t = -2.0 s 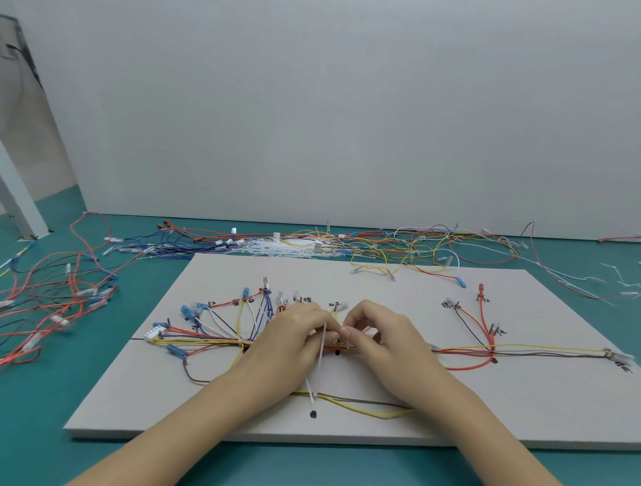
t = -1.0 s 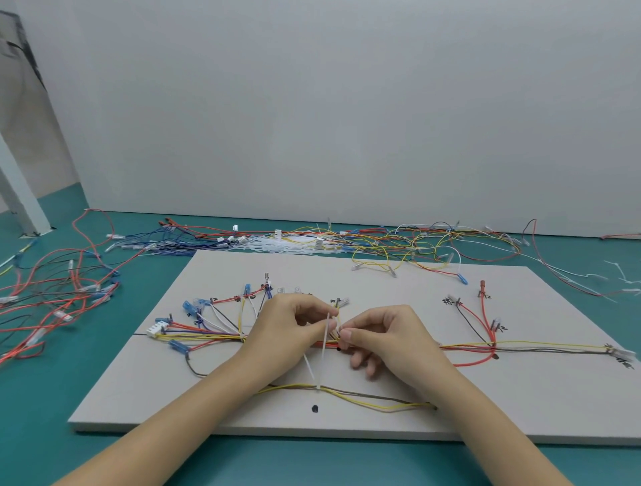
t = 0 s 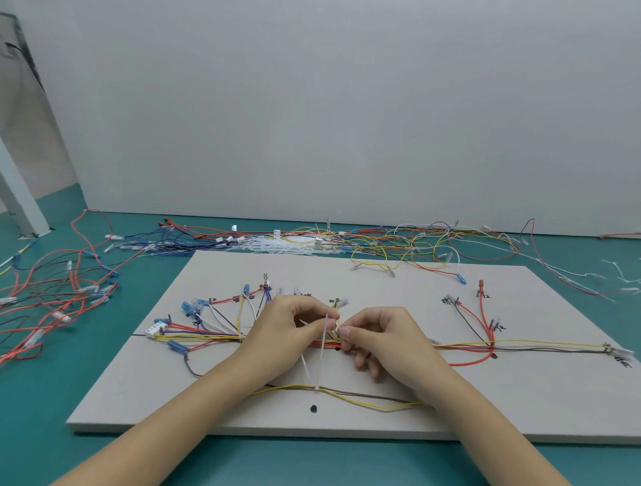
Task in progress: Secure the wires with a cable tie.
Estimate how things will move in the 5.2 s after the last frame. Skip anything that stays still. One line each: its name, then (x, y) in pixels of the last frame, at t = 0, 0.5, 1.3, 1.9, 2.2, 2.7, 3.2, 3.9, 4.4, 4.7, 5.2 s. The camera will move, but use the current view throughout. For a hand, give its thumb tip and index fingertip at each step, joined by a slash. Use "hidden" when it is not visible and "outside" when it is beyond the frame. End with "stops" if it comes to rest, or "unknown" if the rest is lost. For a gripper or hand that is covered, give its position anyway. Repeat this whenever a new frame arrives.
white cable tie: (335, 331) (336, 330) (339, 328) (339, 331) (339, 327) (334, 325) (335, 325) (340, 332) (336, 328) (339, 327) (340, 314)
left hand: (332, 320)/(339, 319) (333, 320)/(340, 320) (335, 323)/(339, 323) (337, 325)/(340, 328) (333, 323)/(336, 325) (334, 322)/(338, 325) (334, 315)/(339, 315) (332, 314)/(337, 325) (343, 312)/(341, 321) (338, 307)/(339, 315) (337, 306)/(337, 315)
right hand: (341, 327)/(342, 340) (341, 326)/(341, 339) (344, 331)/(342, 332) (342, 332)/(348, 320) (338, 330)/(344, 327) (330, 323)/(335, 330) (335, 324)/(340, 335) (345, 329)/(345, 334) (341, 340)/(344, 344) (348, 321)/(346, 324) (339, 319)/(332, 320)

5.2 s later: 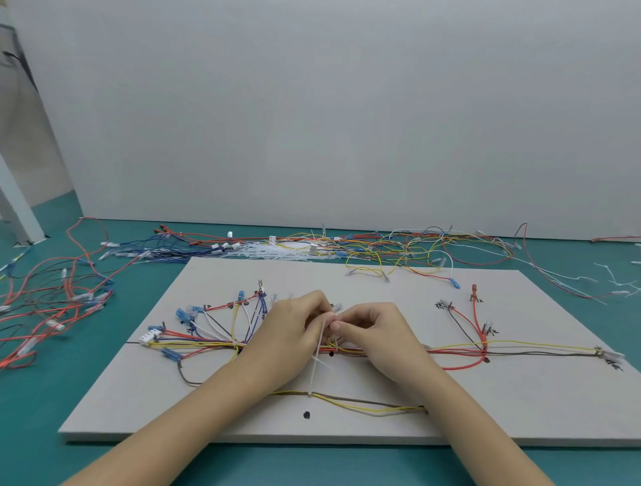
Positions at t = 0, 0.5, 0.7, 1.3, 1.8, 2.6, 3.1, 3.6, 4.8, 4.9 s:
white cable tie: (334, 320) (328, 326) (328, 331) (332, 336) (330, 330) (330, 330) (333, 331) (332, 333) stops
left hand: (331, 312)/(331, 321) (325, 308)/(323, 318) (330, 308)/(329, 317) (335, 331)/(330, 342) (331, 317)/(333, 328) (329, 321)/(329, 325) (330, 319)/(328, 326) (331, 317)/(327, 323) (322, 314)/(318, 323) (321, 314)/(318, 323)
right hand: (333, 324)/(326, 326) (330, 331)/(330, 338) (334, 330)/(333, 336) (337, 329)/(336, 333) (334, 332)/(334, 337) (334, 336)/(335, 341) (333, 336)/(334, 342) (333, 340)/(335, 343) stops

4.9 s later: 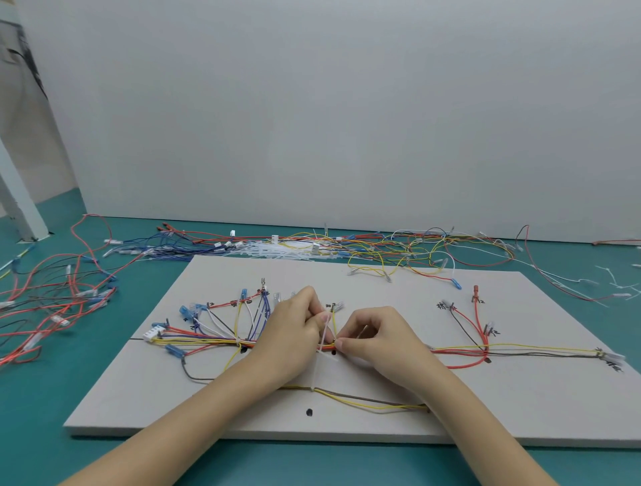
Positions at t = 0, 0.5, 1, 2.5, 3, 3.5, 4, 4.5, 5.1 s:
left hand: (323, 313)/(320, 322) (338, 326)/(334, 330) (338, 329)/(335, 334) (296, 261)/(281, 270) (301, 262)/(275, 265) (302, 263)/(276, 265) (300, 262)/(276, 258) (288, 251)/(278, 249) (300, 240)/(303, 236)
right hand: (336, 342)/(338, 347) (341, 339)/(335, 343) (342, 344)/(341, 348) (359, 334)/(344, 339) (357, 334)/(342, 342) (357, 335)/(343, 343) (355, 335)/(343, 342) (355, 334)/(342, 341) (358, 330)/(344, 335)

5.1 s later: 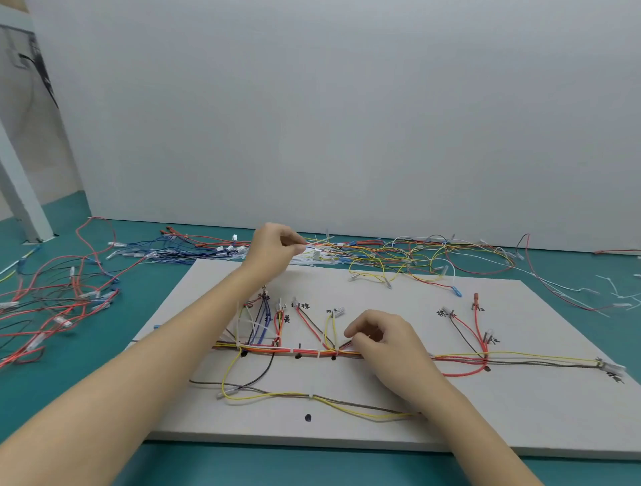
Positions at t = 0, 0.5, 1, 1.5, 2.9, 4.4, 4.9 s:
white cable tie: (312, 246) (371, 278) (361, 295) (354, 289) (322, 291) hidden hidden
left hand: (302, 246)/(304, 241) (359, 283)/(364, 284) (347, 298)/(354, 299) (335, 284)/(337, 285) (312, 274)/(322, 261) (344, 340)/(340, 346) (346, 353)/(346, 319)
right hand: (358, 336)/(344, 341) (389, 280)/(376, 274) (384, 285)/(371, 283) (385, 289)/(374, 291) (386, 294)/(399, 323) (408, 328)/(416, 347) (405, 330)/(420, 347)

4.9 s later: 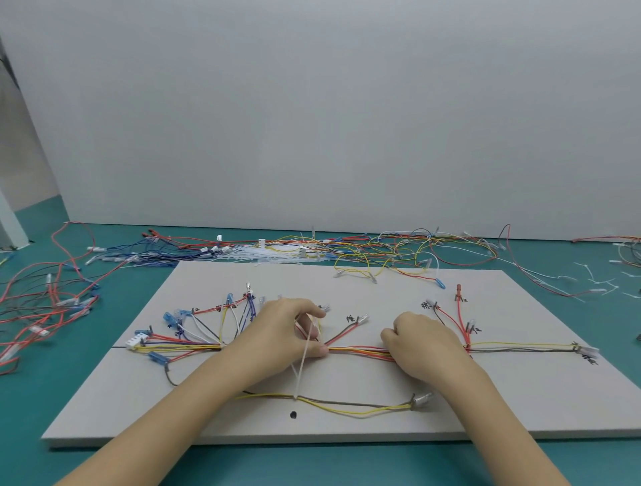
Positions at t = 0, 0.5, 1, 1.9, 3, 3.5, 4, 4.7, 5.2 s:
white cable tie: hidden hidden hidden hidden hidden (361, 262) (359, 287) (393, 283) (354, 303)
white assembly board: (340, 348) (339, 348) (339, 347) (308, 349) (307, 343) stops
multicolored wire harness: (327, 350) (327, 349) (325, 349) (287, 351) (288, 344) (288, 344) (288, 344) (339, 345) (341, 344)
left hand: (332, 349)/(331, 315) (326, 336)/(324, 345) (323, 336)/(320, 343) (294, 339)/(285, 343) (252, 297)/(290, 309) (358, 273)/(364, 224) (361, 291)/(349, 269) (343, 352)/(343, 338) (343, 336)/(340, 335)
right hand: (390, 323)/(404, 340) (393, 331)/(411, 338) (392, 333)/(412, 333) (359, 337)/(378, 338) (376, 293)/(376, 317) (351, 305)/(344, 312) (366, 277)/(360, 281) (397, 271)/(394, 268) (359, 284)/(352, 282)

